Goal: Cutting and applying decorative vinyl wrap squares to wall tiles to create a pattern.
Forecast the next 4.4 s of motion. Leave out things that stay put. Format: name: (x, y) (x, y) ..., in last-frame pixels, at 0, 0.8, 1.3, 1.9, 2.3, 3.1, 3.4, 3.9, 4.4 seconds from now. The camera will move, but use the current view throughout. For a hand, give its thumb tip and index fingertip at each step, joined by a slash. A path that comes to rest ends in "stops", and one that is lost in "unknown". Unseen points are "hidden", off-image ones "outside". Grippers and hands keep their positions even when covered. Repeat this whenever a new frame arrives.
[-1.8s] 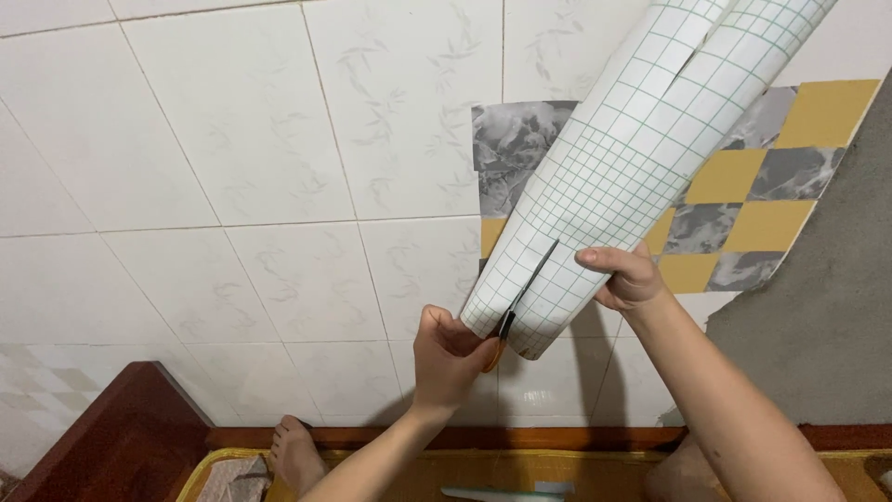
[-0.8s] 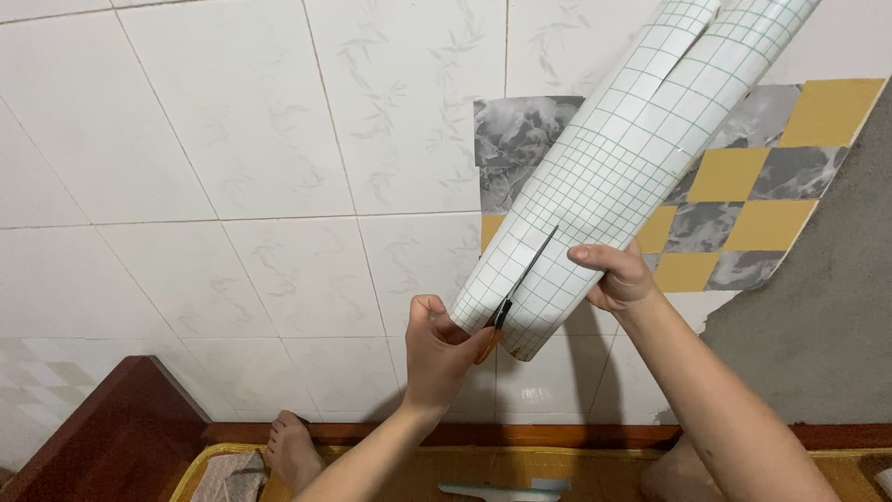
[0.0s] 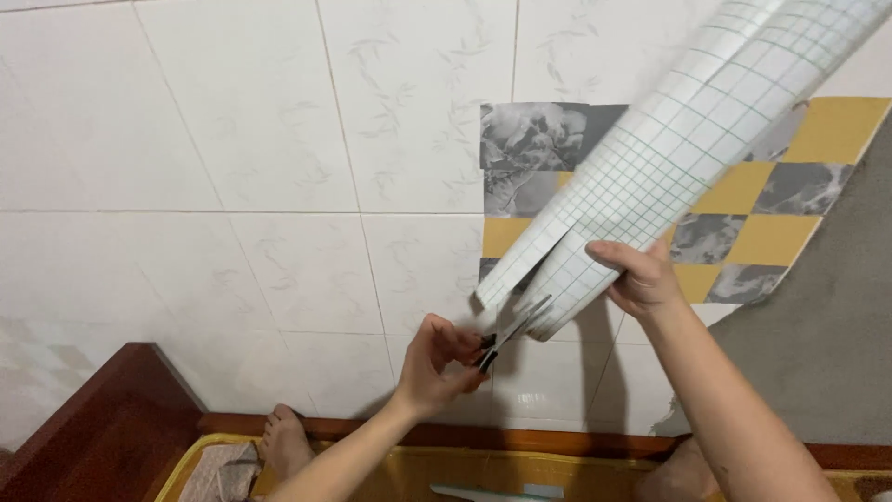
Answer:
orange and black scissors: (502, 339) (507, 353) (493, 364) (505, 360) (511, 348) (509, 336) (508, 338) (508, 333) (508, 328)
grid-backed vinyl roll: (672, 160) (690, 224) (691, 216) (679, 219) (661, 222) (650, 226) (650, 227) (644, 226) (631, 226)
left hand: (478, 376)/(451, 344) (493, 388)/(491, 359) (473, 398)/(482, 364) (478, 396)/(484, 360) (485, 389)/(490, 353) (490, 369)/(494, 342) (488, 370)/(492, 344) (494, 361)/(494, 336) (497, 357)/(495, 333)
right hand: (597, 253)/(601, 204) (676, 246)/(674, 196) (694, 250)/(685, 168) (684, 256)/(686, 171) (658, 250)/(660, 188) (640, 253)/(632, 210) (639, 252)/(632, 209) (630, 265)/(647, 201) (612, 264)/(632, 201)

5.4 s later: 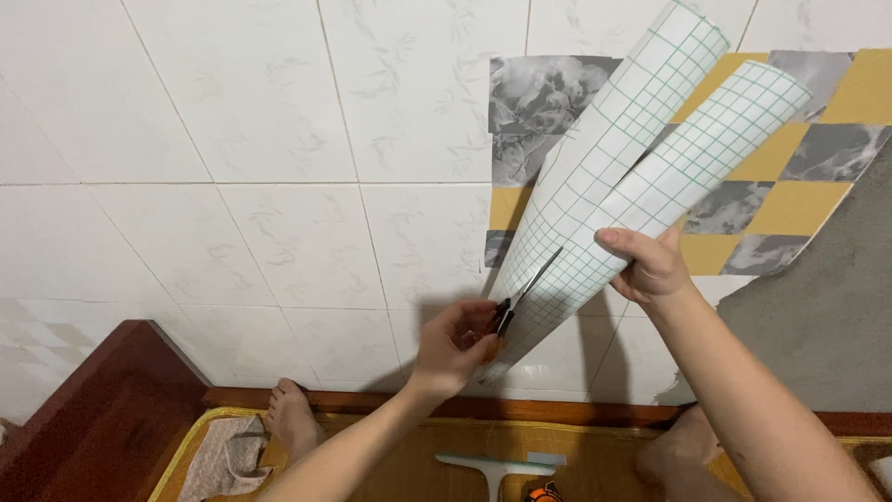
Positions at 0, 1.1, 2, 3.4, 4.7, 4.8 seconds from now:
grid-backed vinyl roll: (631, 202) (611, 213) (595, 223) (568, 248) (568, 256) (577, 254)
right hand: (606, 244)/(626, 184) (584, 254)/(599, 196) (567, 263)/(578, 207) (540, 280)/(553, 222) (550, 285)/(555, 222) (555, 288)/(560, 218)

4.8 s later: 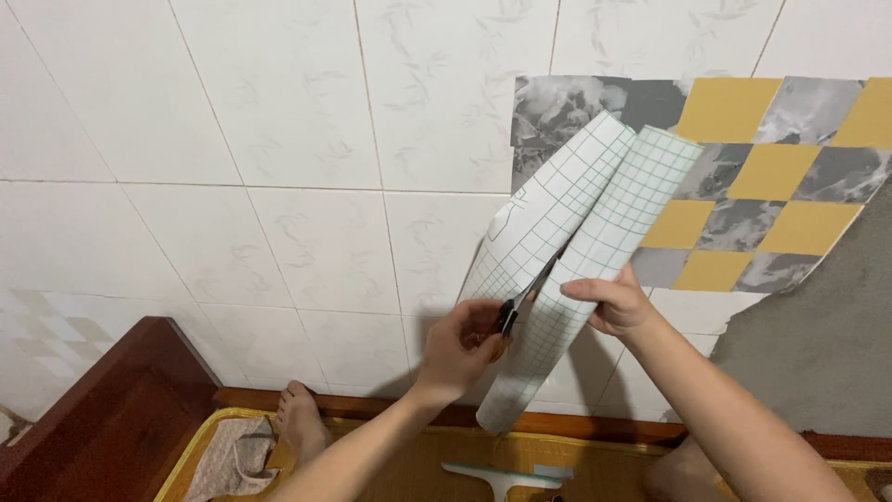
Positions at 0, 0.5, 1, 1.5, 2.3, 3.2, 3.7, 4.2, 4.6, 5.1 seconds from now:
orange and black scissors: (517, 304) (516, 323) (514, 355) (537, 356) (530, 338) (448, 315) (452, 313) (410, 264) (456, 130) (555, 245)
grid-backed vinyl roll: (583, 265) (635, 264) (645, 262) (637, 257) (605, 282) outside hidden hidden hidden hidden
long yellow vinyl strip: hidden hidden hidden (582, 232) (530, 267) (466, 422) (447, 436) (466, 294) (509, 143) (595, 270)
left hand: (506, 339)/(506, 307) (498, 363)/(507, 319) (485, 387)/(497, 319) (535, 397)/(548, 355) (533, 381)/(541, 367) (467, 345)/(459, 294) (465, 345)/(458, 297) (434, 284)/(406, 238) (522, 148)/(461, 116) (559, 268)/(555, 216)
right hand: (561, 297)/(567, 230) (624, 289)/(604, 214) (642, 286)/(623, 213) (623, 287)/(601, 240) (603, 316)/(558, 253) outside/(511, 495) (470, 474)/(468, 435) (488, 346)/(498, 295) (566, 265)/(561, 230) (595, 226)/(620, 164)

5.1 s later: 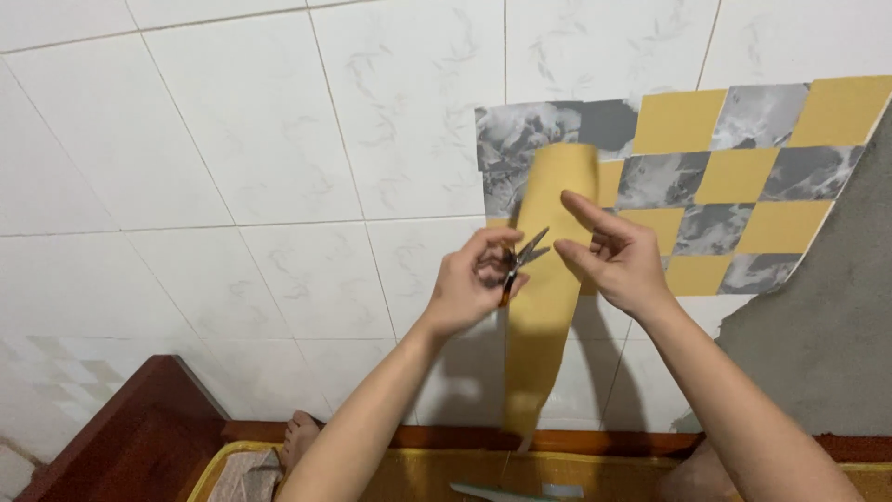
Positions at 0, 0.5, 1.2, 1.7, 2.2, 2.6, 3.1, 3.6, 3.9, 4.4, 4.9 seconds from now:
orange and black scissors: (519, 262) (459, 229) (467, 244) (442, 226) (439, 237) (398, 213) (388, 214) (375, 221) (391, 232) (412, 222) (418, 219)
long yellow vinyl strip: (544, 286) (520, 329) (517, 318) (484, 293) (525, 287) (507, 246) (562, 225) (579, 194) (587, 191) (580, 232) (525, 309)
left hand: (524, 284)/(516, 235) (506, 250)/(479, 207) (501, 262)/(476, 201) (488, 259)/(485, 204) (459, 271)/(458, 227) (425, 235)/(412, 209) (424, 227)/(407, 211) (407, 214)/(389, 208) (423, 231)/(407, 223) (454, 233)/(428, 211) (474, 242)/(445, 208)
right hand: (551, 243)/(566, 184) (537, 278)/(548, 188) (550, 270)/(566, 192) (505, 312)/(511, 306) (518, 281)/(540, 283) (568, 286)/(572, 272) (526, 254)/(502, 228) (512, 235)/(502, 199) (528, 222)/(508, 205) (530, 231)/(521, 212) (518, 268)/(520, 256)

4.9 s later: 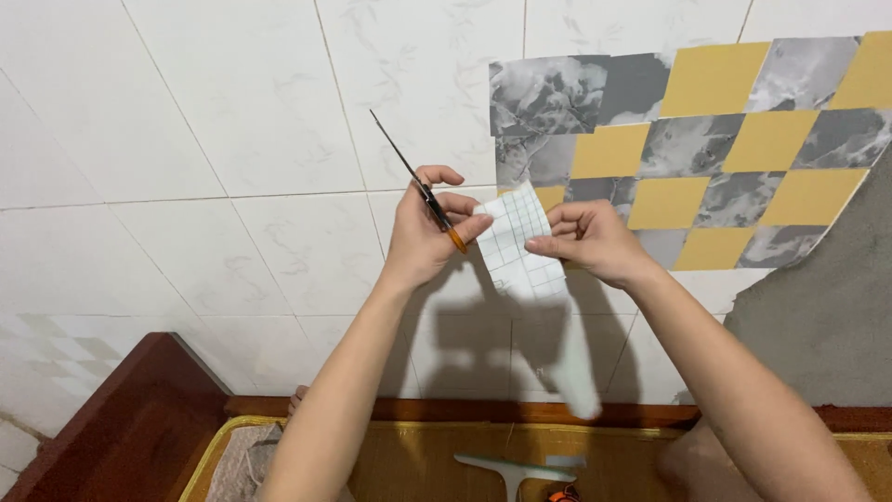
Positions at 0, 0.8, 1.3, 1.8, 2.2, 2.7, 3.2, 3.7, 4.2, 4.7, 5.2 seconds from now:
orange and black scissors: (425, 192) (455, 238) (480, 301) stops
long yellow vinyl strip: (544, 293) (564, 306) (575, 314) (568, 317) (561, 314) (556, 317) (557, 315) (554, 318) (548, 324) (541, 328) (542, 338)
left hand: (486, 219)/(455, 181) (475, 270)/(461, 253) (479, 347)/(460, 328) (488, 349)/(459, 330) (486, 348)/(461, 331) (484, 347)/(466, 329) (476, 337)/(466, 325) (467, 336)/(462, 326) (469, 335)/(465, 326) (471, 340)/(463, 329) (462, 340)/(461, 332)
right hand: (531, 247)/(533, 233) (579, 256)/(568, 191) (590, 257)/(565, 212) (580, 257)/(554, 221) (579, 255)/(554, 224) (578, 254)/(553, 224) (576, 253)/(550, 226) (574, 255)/(546, 227) (568, 258)/(539, 231) (560, 261)/(530, 236) (556, 263)/(526, 240)

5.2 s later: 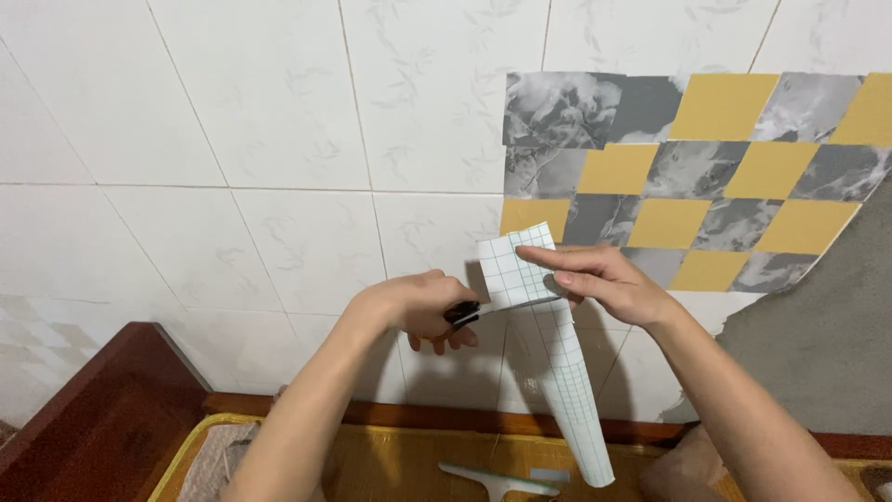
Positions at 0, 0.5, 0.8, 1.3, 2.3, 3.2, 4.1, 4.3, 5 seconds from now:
orange and black scissors: (484, 310) (483, 310) (479, 313) (480, 319) (448, 227) (481, 240) (572, 289) stops
long yellow vinyl strip: (555, 349) (553, 354) (549, 359) (495, 459) stops
small yellow vinyl square: hidden hidden hidden (530, 251) (536, 246) (567, 226) (590, 220) stops
left hand: (463, 348)/(462, 340) (454, 344)/(467, 341) (453, 346)/(468, 346) (460, 352)/(468, 340) (496, 252)/(483, 226) (506, 253)/(496, 226) (550, 263)/(588, 247) stops
right hand: (559, 275)/(530, 251) (554, 277)/(523, 255) (552, 279)/(520, 257) (564, 266)/(542, 242) (560, 262)/(537, 270) (592, 252)/(589, 224) (607, 243)/(610, 217) (605, 238)/(600, 215) (594, 235)/(594, 221)

